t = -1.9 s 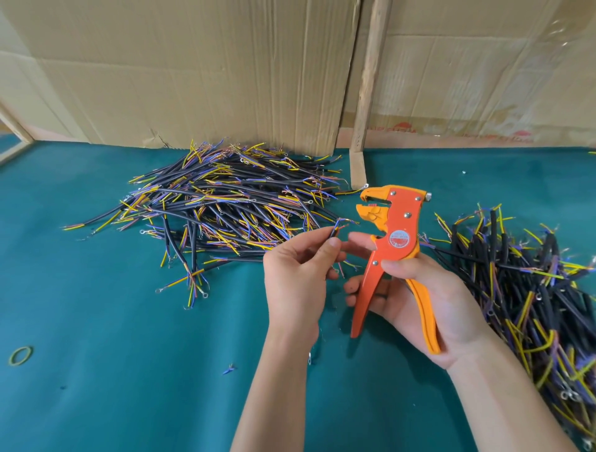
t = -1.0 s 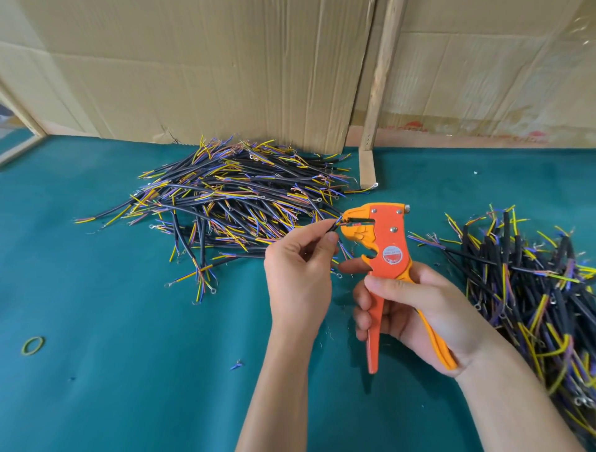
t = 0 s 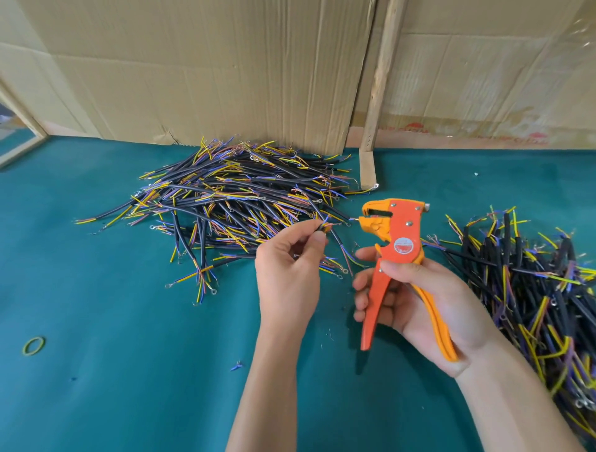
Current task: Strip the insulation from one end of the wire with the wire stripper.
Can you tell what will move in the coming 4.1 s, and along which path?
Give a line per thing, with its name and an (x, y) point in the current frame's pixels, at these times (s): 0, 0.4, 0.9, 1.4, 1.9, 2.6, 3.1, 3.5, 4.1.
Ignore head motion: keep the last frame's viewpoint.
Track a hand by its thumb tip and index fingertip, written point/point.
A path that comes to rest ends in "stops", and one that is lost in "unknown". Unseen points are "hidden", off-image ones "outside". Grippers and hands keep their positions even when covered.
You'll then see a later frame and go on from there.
orange wire stripper: (402, 255) (390, 268) (391, 275) (392, 274) (390, 273) (392, 273) (391, 265) (423, 251) (416, 249)
black sheathed wire: (304, 246) (309, 252) (307, 255) (308, 253) (306, 254) (301, 253) (300, 252) (317, 259) (326, 269)
left hand: (320, 234)/(332, 230) (324, 242)/(335, 244) (316, 244)/(332, 244) (317, 243)/(332, 239) (317, 241)/(331, 236) (320, 247)/(321, 245) (319, 246)/(320, 248) (339, 257)/(340, 256) (353, 275)/(356, 271)
right hand: (379, 268)/(350, 259) (369, 295)/(343, 277) (365, 307)/(342, 287) (364, 297)/(341, 289) (361, 297)/(342, 291) (364, 295)/(343, 292) (356, 277)/(337, 278) (395, 261)/(373, 250) (379, 271)/(380, 251)

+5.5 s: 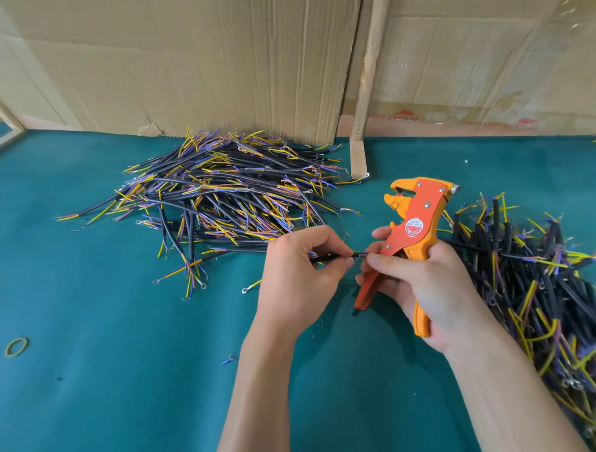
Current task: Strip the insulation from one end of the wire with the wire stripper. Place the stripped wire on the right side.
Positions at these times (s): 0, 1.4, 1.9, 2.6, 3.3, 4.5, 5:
orange wire stripper: (413, 238) (377, 256) (380, 259) (379, 259) (382, 259) (401, 246) (422, 296)
black sheathed wire: (320, 259) (272, 239) (272, 240) (274, 240) (274, 240) (302, 234) (378, 225)
left hand: (349, 260)/(350, 259) (307, 232)/(318, 222) (310, 233)/(320, 220) (310, 234)/(322, 224) (310, 233)/(319, 223) (311, 224)/(319, 221) unknown
right hand: (369, 259)/(371, 239) (351, 284)/(330, 269) (352, 288)/(336, 275) (350, 286)/(335, 278) (353, 286)/(339, 279) (378, 256)/(362, 244) (377, 250)/(368, 243)

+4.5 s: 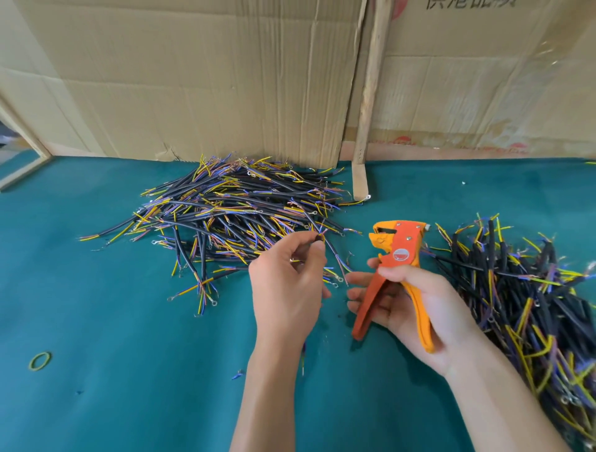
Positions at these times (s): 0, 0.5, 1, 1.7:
orange wire stripper: (400, 265) (421, 313) (430, 259) (393, 264)
black sheathed wire: (307, 256) (371, 249) (469, 239) (469, 239)
right hand: (379, 274)/(364, 263) (378, 268)/(369, 263) (408, 258)/(404, 248) (378, 268)/(355, 260)

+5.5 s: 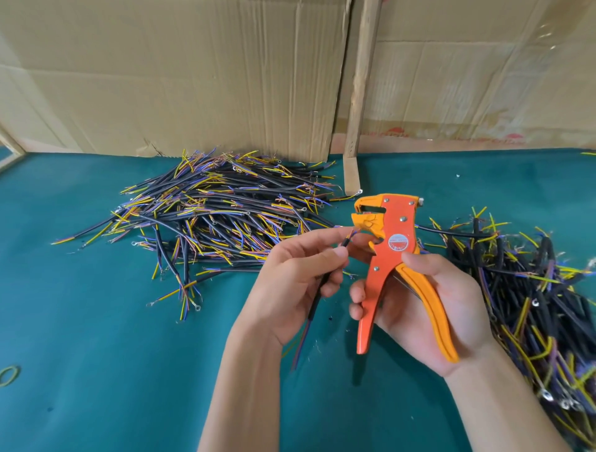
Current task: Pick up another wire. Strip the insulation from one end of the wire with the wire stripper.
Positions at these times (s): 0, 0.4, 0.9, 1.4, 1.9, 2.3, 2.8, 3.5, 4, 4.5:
orange wire stripper: hidden (392, 258) (383, 278) (378, 279) (376, 278) (375, 279) (375, 278) (377, 277) (374, 273) (371, 279)
black sheathed wire: (319, 291) (315, 271) (286, 248) (283, 253) stops
left hand: (346, 258)/(360, 240) (335, 251)/(335, 231) (312, 242)/(318, 227) (311, 246)/(320, 231) stops

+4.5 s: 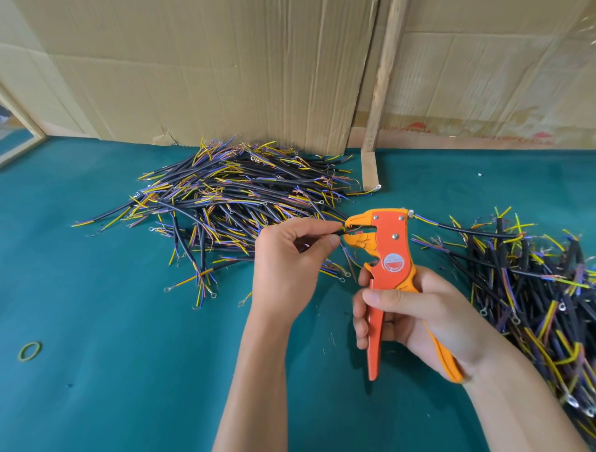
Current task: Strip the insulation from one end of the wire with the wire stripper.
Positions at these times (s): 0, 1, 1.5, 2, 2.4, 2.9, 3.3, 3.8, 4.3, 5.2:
orange wire stripper: (394, 273) (401, 271) (408, 265) (397, 269) (398, 269) (399, 269) (403, 269) (404, 270) (404, 265) (394, 270)
left hand: (332, 239)/(338, 226) (331, 237)/(338, 225) (333, 238)/(340, 227) (333, 236)/(340, 224) (335, 234)/(340, 224) (335, 235)/(345, 226) (334, 235)/(347, 225) (334, 236)/(347, 226) (335, 235)/(346, 228) (336, 221)/(353, 220)
right hand: (361, 299)/(355, 286) (361, 294)/(363, 289) (363, 290)/(383, 288) (365, 303)/(354, 282) (359, 292)/(359, 285) (361, 289)/(360, 285) (366, 286)/(367, 288) (364, 286)/(370, 293) (352, 277)/(389, 303) (362, 294)/(354, 283)

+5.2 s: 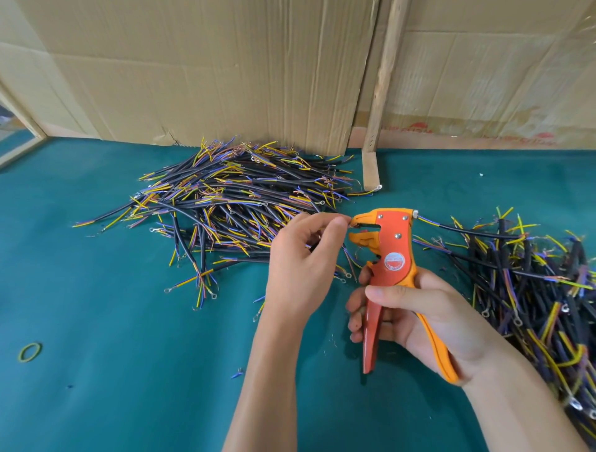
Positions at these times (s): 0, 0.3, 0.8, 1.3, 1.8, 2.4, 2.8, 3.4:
orange wire stripper: (395, 272) (398, 271) (395, 272) (392, 274) (440, 249) (435, 250) (433, 250) (427, 251)
black sheathed wire: (311, 246) (313, 242) (314, 243) (312, 244) (344, 251) (344, 248) (339, 246) (337, 244)
left hand: (337, 222)/(353, 221) (330, 224)/(342, 229) (327, 229)/(340, 228) (333, 231)/(347, 228) (361, 240)/(372, 241) (360, 235)/(380, 226) (354, 233)/(369, 227) (361, 228)/(376, 226)
right hand: (362, 296)/(354, 284) (364, 293)/(358, 281) (366, 294)/(357, 283) (363, 296)/(353, 284) (406, 261)/(384, 241) (408, 260)/(374, 239) (410, 254)/(374, 239) (406, 255)/(367, 238)

